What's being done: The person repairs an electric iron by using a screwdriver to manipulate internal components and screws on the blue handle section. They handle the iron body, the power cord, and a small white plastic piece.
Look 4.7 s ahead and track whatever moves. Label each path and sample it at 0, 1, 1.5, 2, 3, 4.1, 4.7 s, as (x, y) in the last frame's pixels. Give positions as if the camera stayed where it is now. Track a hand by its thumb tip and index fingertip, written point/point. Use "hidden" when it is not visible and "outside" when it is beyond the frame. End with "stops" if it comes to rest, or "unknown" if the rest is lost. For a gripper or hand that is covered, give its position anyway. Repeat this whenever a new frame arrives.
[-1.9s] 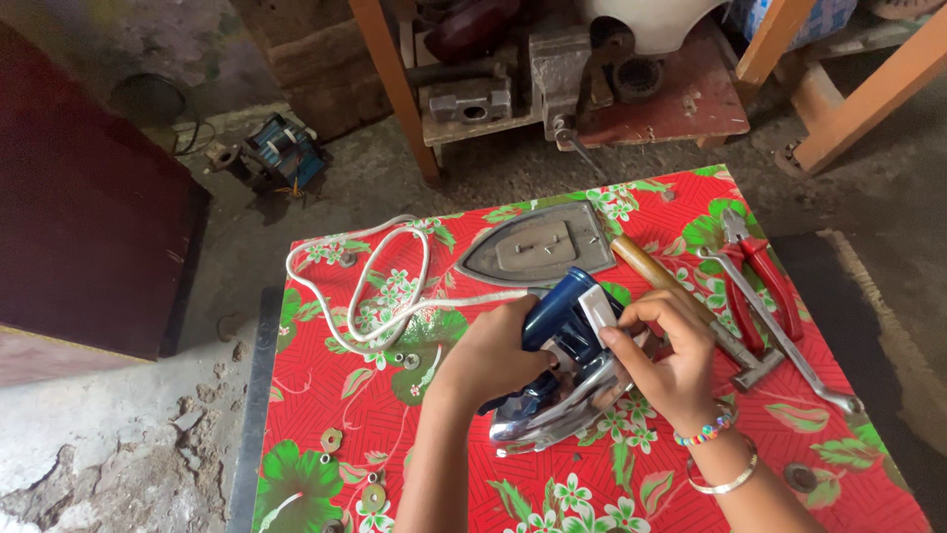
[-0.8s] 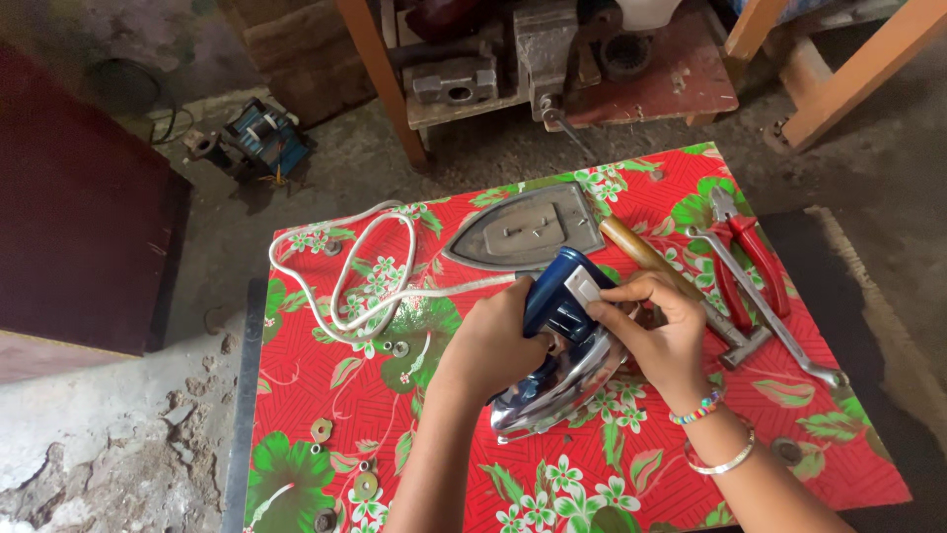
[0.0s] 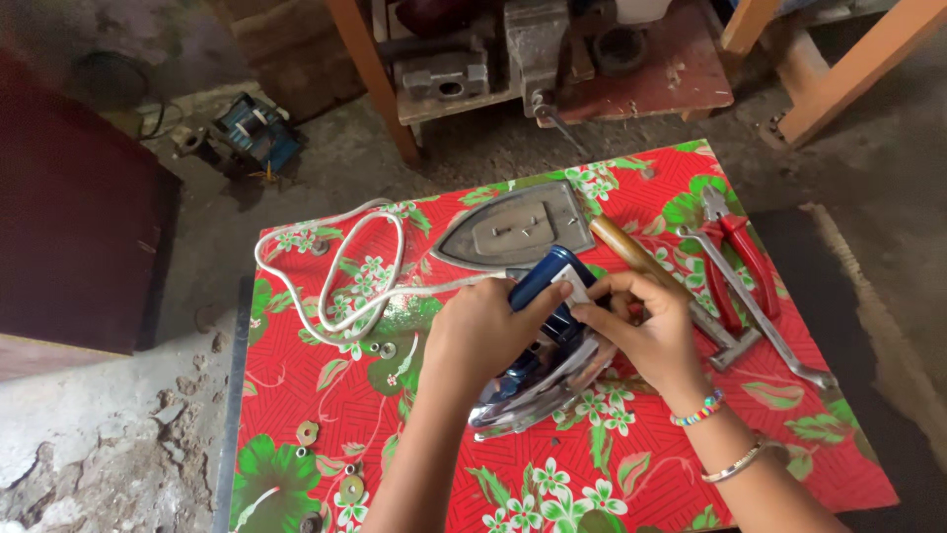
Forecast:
blue and chrome electric iron with cord: (547, 349) (560, 349) (570, 356) (555, 341) (557, 339) (560, 341) (556, 334)
small white plastic cover: (571, 287) (586, 293) (597, 318) (571, 283) (579, 282) (580, 283) (575, 275)
small metal screw: hidden hidden hidden (581, 222) (573, 265) (563, 261) (562, 258)
left hand: (567, 291)/(516, 318) (570, 285)/(524, 324) (587, 303)/(530, 324) (556, 274)/(516, 312) (560, 274)/(519, 303) (556, 271)/(522, 301) (552, 266)/(520, 298)
right hand: (581, 315)/(593, 301) (595, 297)/(610, 291) (604, 286)/(555, 252) (588, 227)/(583, 212) (586, 272)/(584, 260) (572, 258)/(589, 248) (651, 354)/(648, 323)

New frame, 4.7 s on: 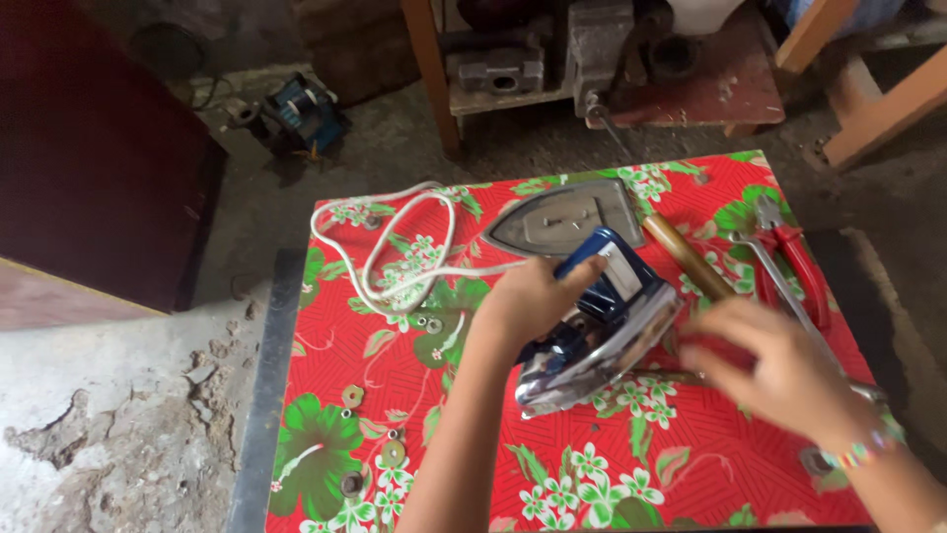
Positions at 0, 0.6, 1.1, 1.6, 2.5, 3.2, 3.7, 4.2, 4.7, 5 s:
screwdriver with olive handle: (673, 376) (704, 280) (697, 285) (689, 284) (667, 261) (677, 274) (699, 254) (693, 270) stops
right hand: (687, 353)/(686, 324) (717, 310)/(709, 272) (701, 300)/(687, 264) (692, 293)/(674, 268) (692, 278)/(676, 252) (677, 283)/(684, 265) (695, 270)/(693, 240) (698, 282)/(682, 242) (692, 291)/(676, 246) (691, 291)/(676, 251)

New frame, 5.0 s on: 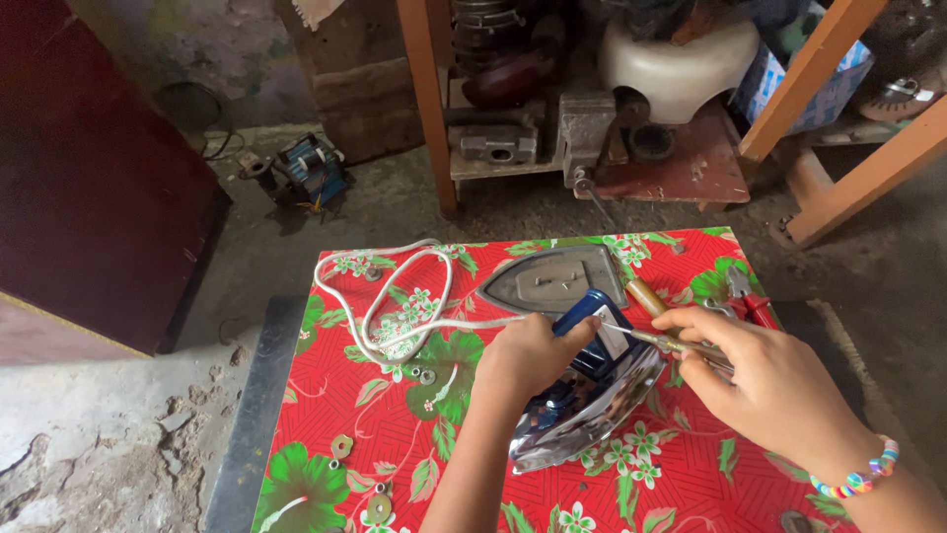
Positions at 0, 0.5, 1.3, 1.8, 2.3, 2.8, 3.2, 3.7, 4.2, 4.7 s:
screwdriver with olive handle: (678, 345) (683, 343) (682, 349) (682, 351) (683, 348) (647, 327) (660, 337) (711, 343) (714, 337) (721, 305)
right hand: (677, 357)/(662, 318) (672, 356)/(665, 323) (672, 362)/(669, 331) (676, 365)/(667, 330) (678, 362)/(665, 330) (678, 350)/(658, 338) (668, 351)/(651, 337) (701, 362)/(701, 333) (723, 352)/(733, 339) (736, 335)/(730, 332)

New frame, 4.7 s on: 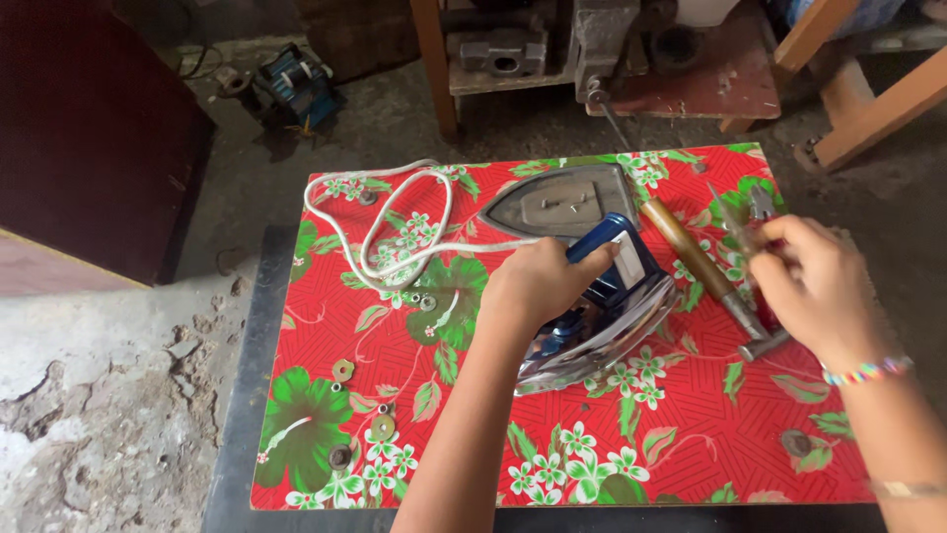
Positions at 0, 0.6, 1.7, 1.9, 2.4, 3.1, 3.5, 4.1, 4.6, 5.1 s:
screwdriver with olive handle: (738, 228) (680, 269) (687, 269) (694, 269) (685, 261) (691, 267) (690, 266) (685, 270) (686, 269) (700, 270)
right hand: (753, 259)/(746, 256) (700, 289)/(695, 264) (693, 285)/(698, 268) (687, 282)/(691, 257) (697, 271)/(700, 258) (682, 279)/(689, 259) (694, 283)/(684, 257) (689, 282)/(674, 264) (692, 284)/(688, 258) (702, 287)/(678, 259)

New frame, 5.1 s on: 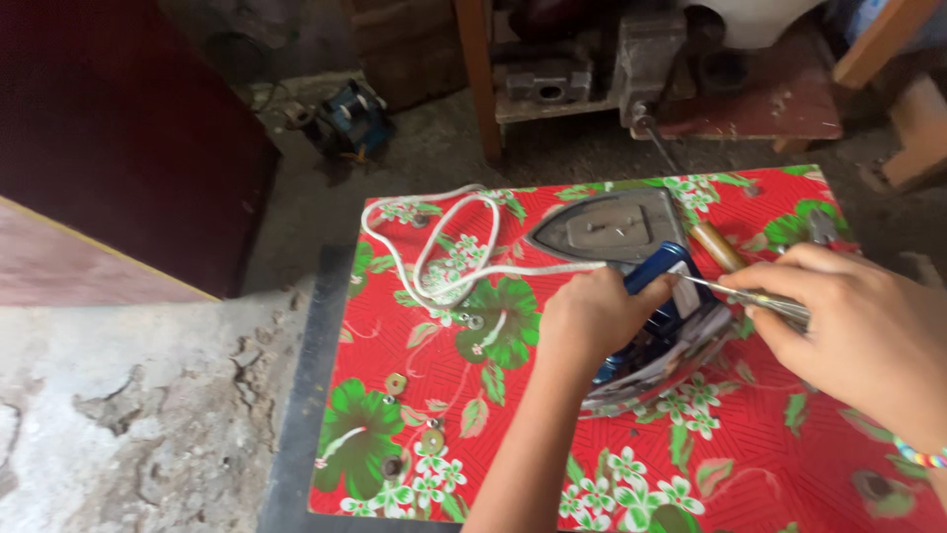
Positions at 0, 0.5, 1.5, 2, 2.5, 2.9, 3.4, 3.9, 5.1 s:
blue and chrome electric iron with cord: (658, 333) (658, 334) (644, 337) (643, 336) (649, 335) (638, 330) (638, 360) (635, 382) (641, 381)
small white plastic cover: (684, 290) (683, 292) (677, 301) (678, 299) (679, 292) (663, 277) (650, 300) (608, 310) (611, 314)
screwdriver with olive handle: (755, 298) (731, 272) (700, 280) (702, 272) (730, 264) (751, 297) (762, 301) (700, 293) (635, 301)
left hand: (676, 281)/(613, 308) (673, 281)/(612, 308) (673, 285)/(610, 309) (673, 283)/(609, 309) (671, 281)/(609, 303) (647, 268)/(596, 309) (618, 286)/(601, 341) (577, 315)/(591, 366) (580, 321)/(602, 370)
right hand: (756, 315)/(732, 285) (742, 294)/(733, 258) (686, 287)/(689, 260) (684, 277)/(698, 258) (722, 285)/(713, 256) (749, 314)/(726, 270) (751, 313)/(734, 275) (696, 309)/(676, 280) (633, 320)/(628, 305)

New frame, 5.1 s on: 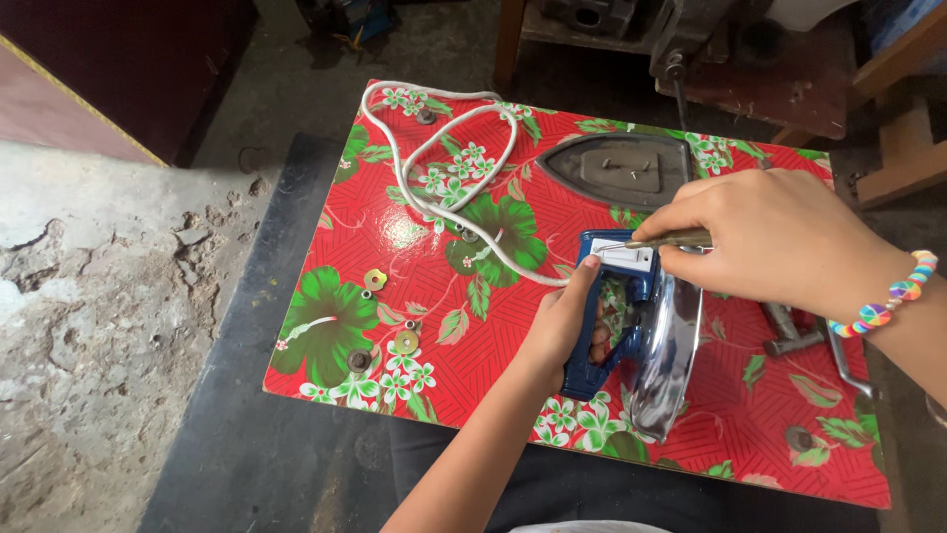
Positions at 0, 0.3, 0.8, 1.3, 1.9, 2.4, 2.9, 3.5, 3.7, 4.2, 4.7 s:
blue and chrome electric iron with cord: (633, 326) (634, 326) (633, 325) (636, 325) (643, 325) (646, 325) (652, 325) (654, 324) (660, 327) (672, 339) (677, 338)
small white plastic cover: (621, 256) (621, 257) (622, 255) (622, 255) (628, 258) (628, 254) (636, 256) (638, 255) (651, 262) (648, 261) (673, 273)
screwdriver with olive handle: (666, 241) (665, 239) (663, 239) (662, 239) (669, 245) (669, 247) (667, 243) (667, 237) (713, 188) (672, 275) (734, 242)
left hand: (590, 256)/(595, 310) (590, 257)/(596, 310) (589, 256)/(596, 310) (591, 256)/(599, 309) (597, 261)/(613, 310) (601, 260)/(616, 309) (608, 261)/(621, 308) (610, 263)/(621, 305) (620, 267)/(629, 315) (642, 279)/(640, 315) (650, 275)/(643, 314)
right hand: (660, 259)/(653, 245) (655, 257)/(646, 243) (653, 256)/(643, 237) (660, 258)/(647, 240) (683, 261)/(659, 251) (684, 261)/(651, 246) (675, 263)/(666, 241) (699, 240)/(665, 223) (691, 230)/(686, 194) (668, 287)/(659, 259) (696, 259)/(697, 246)

